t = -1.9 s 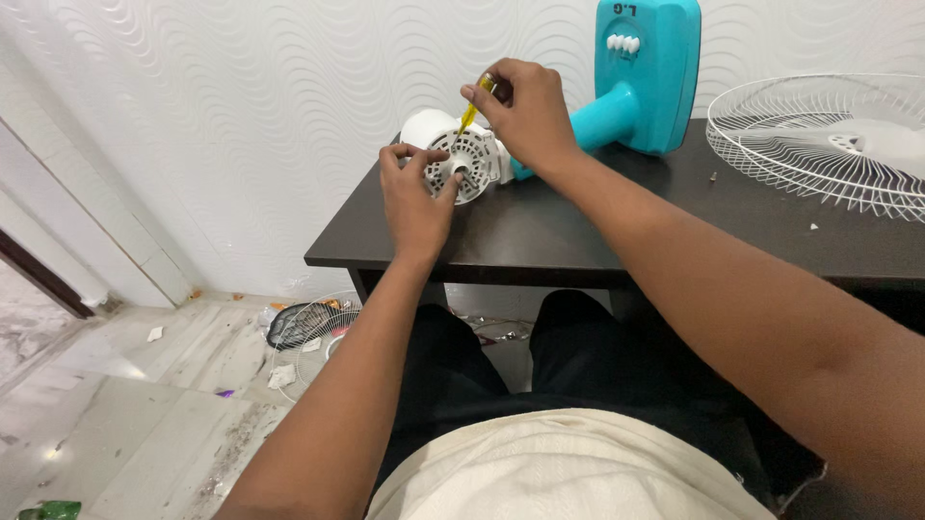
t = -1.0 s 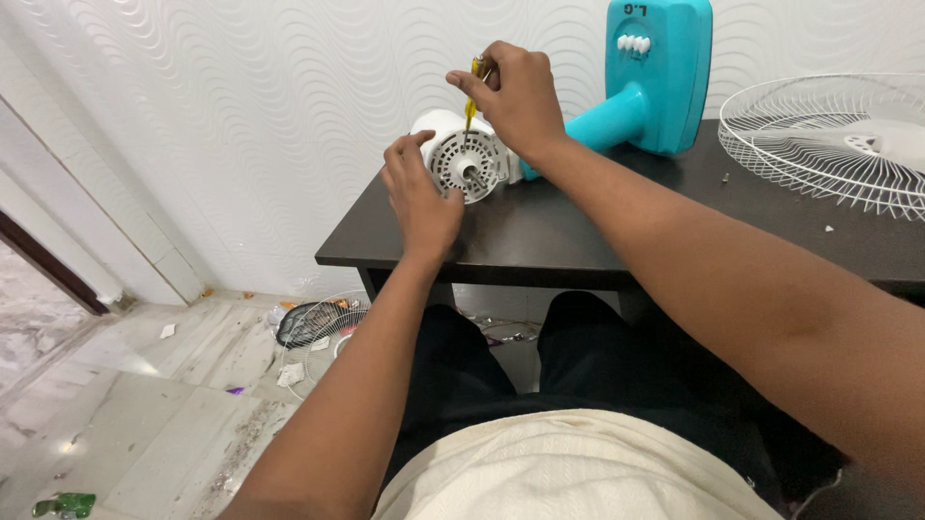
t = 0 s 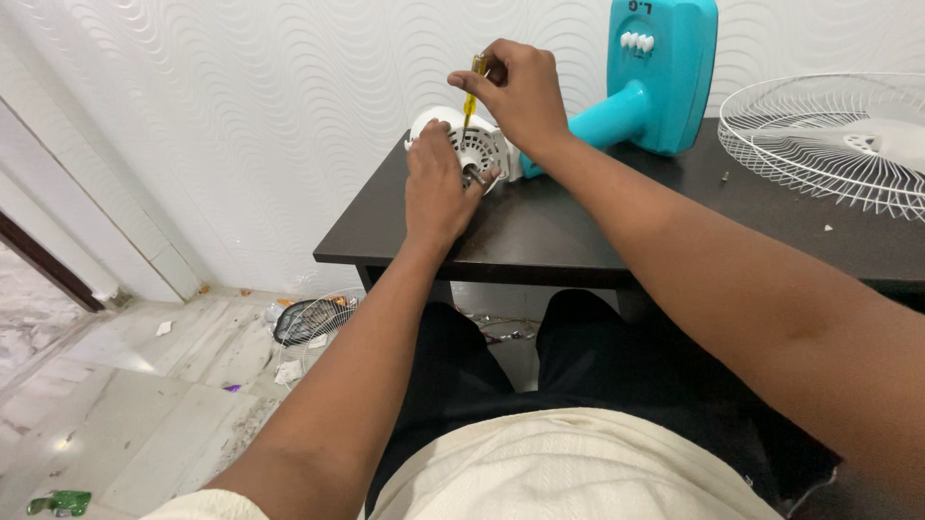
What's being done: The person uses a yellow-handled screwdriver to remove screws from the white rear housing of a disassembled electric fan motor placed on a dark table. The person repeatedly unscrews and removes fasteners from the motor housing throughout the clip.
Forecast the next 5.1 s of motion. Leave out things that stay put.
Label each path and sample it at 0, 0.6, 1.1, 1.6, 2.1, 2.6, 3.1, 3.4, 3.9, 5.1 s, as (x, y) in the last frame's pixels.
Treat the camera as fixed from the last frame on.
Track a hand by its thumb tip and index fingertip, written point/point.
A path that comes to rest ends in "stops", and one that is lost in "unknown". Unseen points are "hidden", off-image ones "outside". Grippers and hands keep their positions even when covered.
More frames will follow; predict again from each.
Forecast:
yellow-handled screwdriver: (471, 101) (476, 99) (518, 157) (511, 168) (511, 166) (507, 162) (513, 158) (503, 158) (513, 157) (508, 163)
left hand: (499, 168)/(442, 120) (493, 178)/(449, 127) (485, 198)/(459, 122) stops
right hand: (448, 78)/(482, 78) (469, 57)/(482, 81) (519, 162)/(516, 150) (503, 167)/(496, 160) (502, 171)/(495, 154) (491, 161)/(500, 146) (489, 153)/(502, 153) (489, 163)/(496, 146) (490, 149)/(503, 153) (500, 163)/(510, 161)

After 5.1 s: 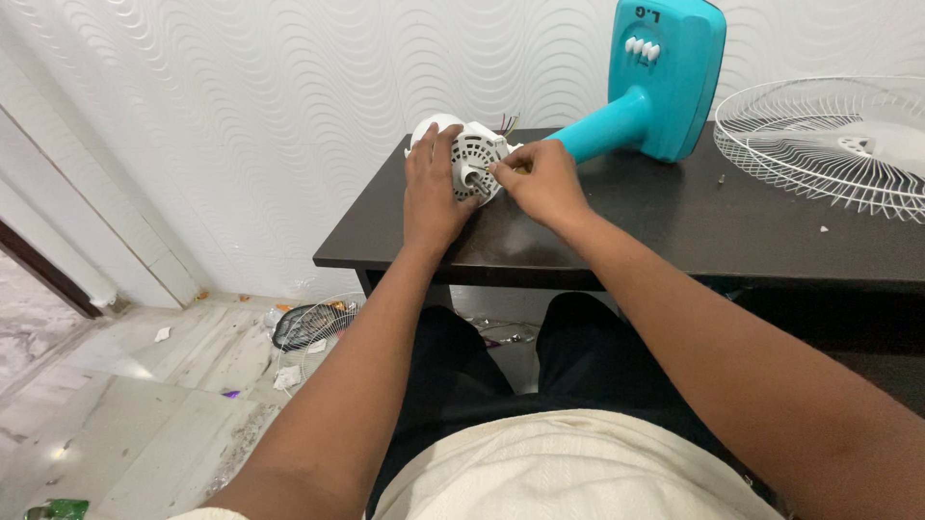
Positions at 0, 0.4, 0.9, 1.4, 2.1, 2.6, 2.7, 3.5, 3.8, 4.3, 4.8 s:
yellow-handled screwdriver: (503, 168) (494, 174) (494, 170) (496, 172) (504, 171) (497, 164) (505, 166) (500, 156) (497, 149) (497, 146) (502, 122)
right hand: (494, 168)/(505, 166) (492, 171)/(491, 180) (495, 170)/(492, 172) (501, 169)/(492, 169) (499, 179)/(484, 166) (484, 168)/(490, 153) (484, 162)/(495, 160) (480, 158)/(489, 156) (481, 154)/(497, 163) (485, 156)/(491, 141) (486, 130)/(494, 114)

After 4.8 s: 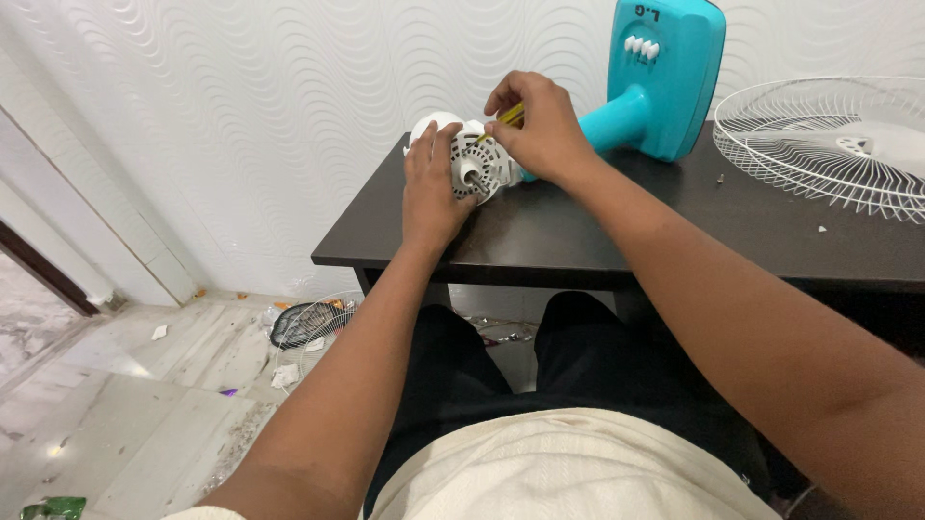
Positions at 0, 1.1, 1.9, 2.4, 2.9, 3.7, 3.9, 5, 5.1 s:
yellow-handled screwdriver: (504, 120) (478, 105) (475, 103) (473, 101) (469, 104) (542, 133) (556, 159) (532, 166) (530, 167)
left hand: (479, 202)/(456, 128) (479, 200)/(457, 127) (479, 201)/(458, 126) (478, 202)/(457, 127) (477, 201)/(458, 128) (469, 168)/(473, 153) (465, 158)/(473, 152) (461, 210)/(459, 124) (461, 209)/(459, 123)
right hand: (488, 127)/(497, 112) (468, 94)/(480, 83) (461, 90)/(474, 82) (459, 103)/(488, 89) (457, 98)/(483, 103) (547, 102)/(546, 118) (564, 131)/(557, 144) (515, 160)/(518, 152) (509, 158)/(508, 156)

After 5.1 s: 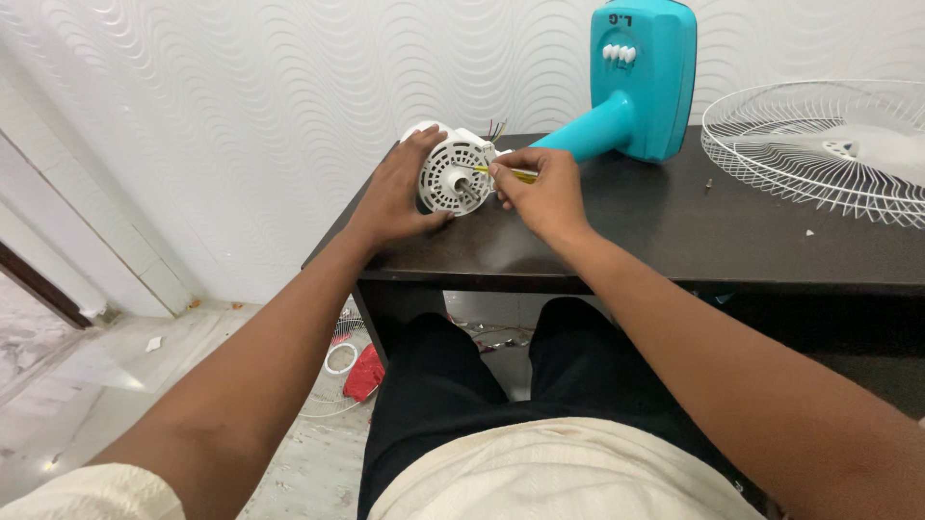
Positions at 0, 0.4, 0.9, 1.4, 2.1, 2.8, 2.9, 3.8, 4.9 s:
yellow-handled screwdriver: (512, 173) (507, 173) (503, 170) (496, 168) (500, 168) (489, 168) (497, 167) (493, 161) (485, 180)
right hand: (490, 165)/(491, 163) (488, 165)/(492, 165) (495, 177)/(484, 165) (483, 175)/(476, 160) (479, 165)/(486, 161) (472, 177)/(477, 158) (472, 162)/(481, 162) (472, 162)/(478, 157) (475, 177)/(476, 185)

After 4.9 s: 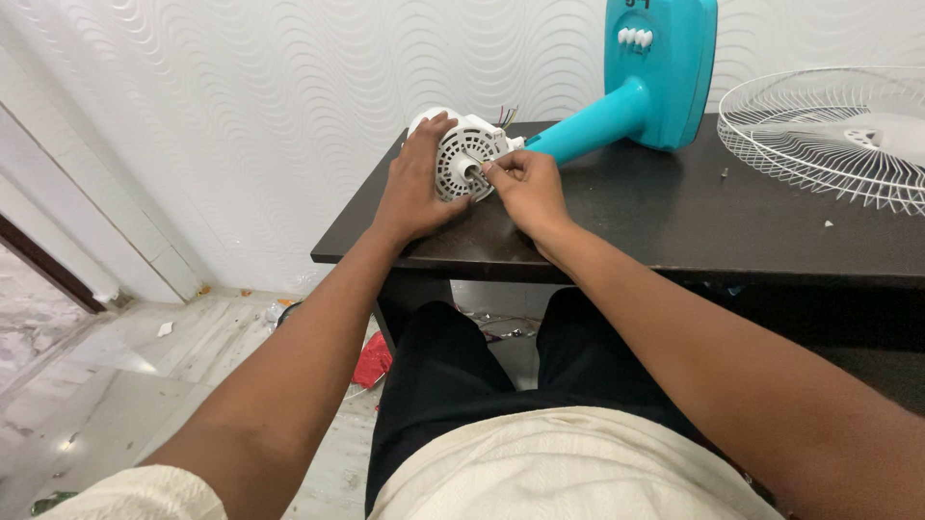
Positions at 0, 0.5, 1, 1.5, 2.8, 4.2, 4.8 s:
left hand: (471, 202)/(452, 120) (461, 194)/(449, 123) (480, 170)/(483, 189) (481, 160)/(476, 176) (482, 154)/(487, 172) stops
right hand: (485, 166)/(485, 173) (497, 173)/(494, 170) (500, 170)/(499, 169) (496, 174)/(495, 177) (501, 167)/(505, 158) (499, 171)/(500, 156) (502, 173)/(493, 155)

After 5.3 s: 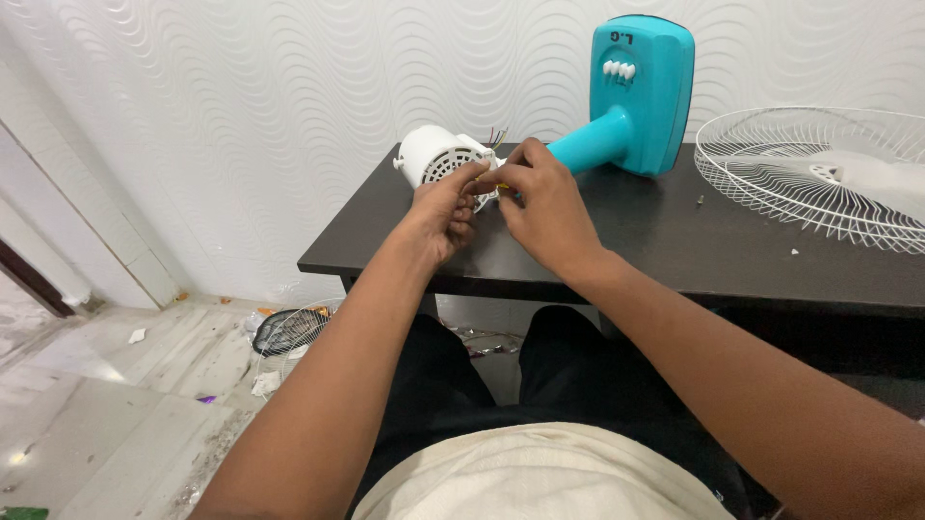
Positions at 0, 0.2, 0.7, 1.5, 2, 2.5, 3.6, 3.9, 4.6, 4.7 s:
yellow-handled screwdriver: (499, 188) (486, 179) (483, 174) (485, 174) (484, 179) (491, 167) (453, 112) stops
left hand: (482, 166)/(484, 188) (480, 162)/(482, 182) (477, 156)/(482, 180) (482, 157)/(480, 180) (476, 164)/(472, 185) (482, 146)/(489, 175) (459, 184)/(441, 158) (462, 186)/(429, 141) stops
right hand: (498, 192)/(482, 179) (492, 183)/(499, 177) (490, 181)/(482, 163) (498, 185)/(503, 171) (492, 191)/(491, 171) (498, 177)/(494, 158) (450, 73)/(448, 61) (446, 73)/(433, 60) (445, 92)/(445, 63) (442, 91)/(442, 64)

